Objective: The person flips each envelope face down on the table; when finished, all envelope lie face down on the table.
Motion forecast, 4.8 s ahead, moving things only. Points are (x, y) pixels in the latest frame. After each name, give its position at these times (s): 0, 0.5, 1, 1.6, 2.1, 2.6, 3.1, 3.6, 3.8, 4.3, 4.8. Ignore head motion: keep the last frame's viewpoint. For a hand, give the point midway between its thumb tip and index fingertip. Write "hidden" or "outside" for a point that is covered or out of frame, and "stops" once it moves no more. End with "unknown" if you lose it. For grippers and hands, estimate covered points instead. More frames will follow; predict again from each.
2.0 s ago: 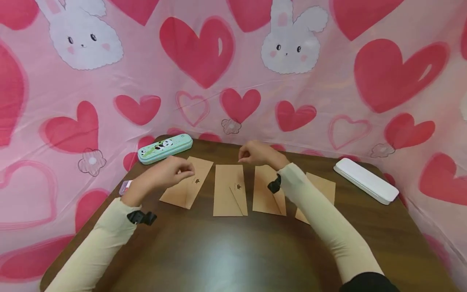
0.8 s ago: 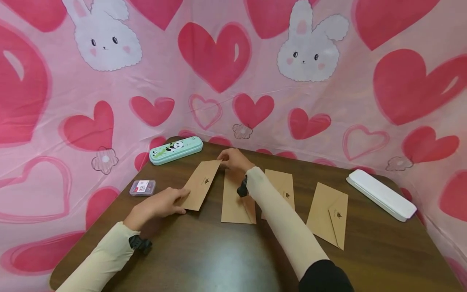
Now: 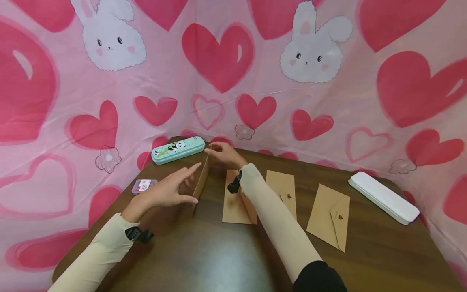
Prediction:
brown paper envelope: (239, 197) (239, 197) (239, 197) (239, 197) (239, 197) (239, 197) (239, 197) (242, 197) (244, 194) (243, 185) (244, 185)
left hand: (198, 185) (199, 194) (199, 193) (184, 184) (180, 199) (190, 196) (235, 216) (235, 217) (238, 211) (240, 202) (248, 203)
right hand: (205, 149) (211, 151) (210, 163) (222, 152) (213, 166) (222, 163) (253, 173) (257, 172) (258, 167) (247, 154) (247, 153)

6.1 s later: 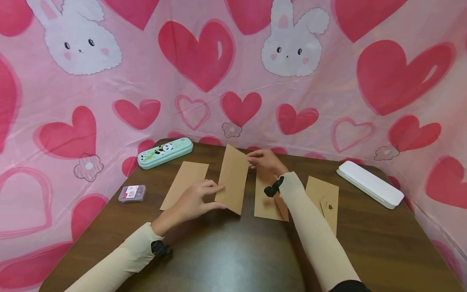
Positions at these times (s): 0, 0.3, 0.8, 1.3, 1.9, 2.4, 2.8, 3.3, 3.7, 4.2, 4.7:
brown paper envelope: (233, 179) (231, 177) (224, 188) stops
brown paper envelope: (271, 194) (271, 194) (271, 194) (271, 194) (271, 194) (271, 193) (273, 187) (270, 182) stops
left hand: (226, 199) (219, 197) (210, 210) (226, 208) (265, 221) (264, 218) (268, 215) (272, 208) (274, 199) (279, 206) (280, 206)
right hand: (247, 159) (250, 152) (237, 166) (249, 165) (287, 173) (286, 171) (280, 160) (270, 155) (266, 155) (268, 155) (268, 169)

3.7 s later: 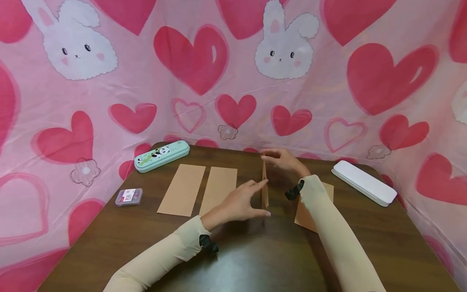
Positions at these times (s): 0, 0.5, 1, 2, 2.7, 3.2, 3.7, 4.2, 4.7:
brown paper envelope: (265, 183) (265, 184) (266, 183) (265, 183) (262, 193) stops
brown paper envelope: (314, 206) (314, 206) (314, 206) (314, 206) (314, 206) (314, 206) (314, 206) (317, 205) (315, 194)
left hand: (270, 199) (275, 205) (275, 205) (255, 203) (246, 219) (244, 221) (301, 219) (306, 230) (307, 226)
right hand: (261, 156) (263, 155) (264, 170) (278, 157) (272, 170) (270, 177) (336, 185) (336, 185) (322, 166)

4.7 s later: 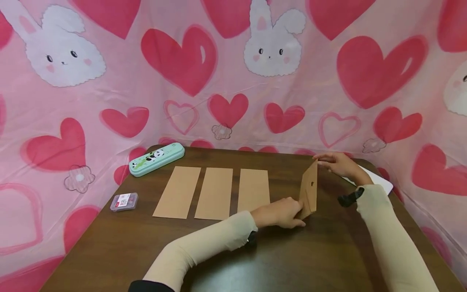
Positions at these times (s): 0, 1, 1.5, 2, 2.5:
left hand: (303, 223) (319, 211) (318, 210) (307, 209) (294, 209)
right hand: (317, 162) (308, 157) (302, 173) (310, 166) (313, 153)

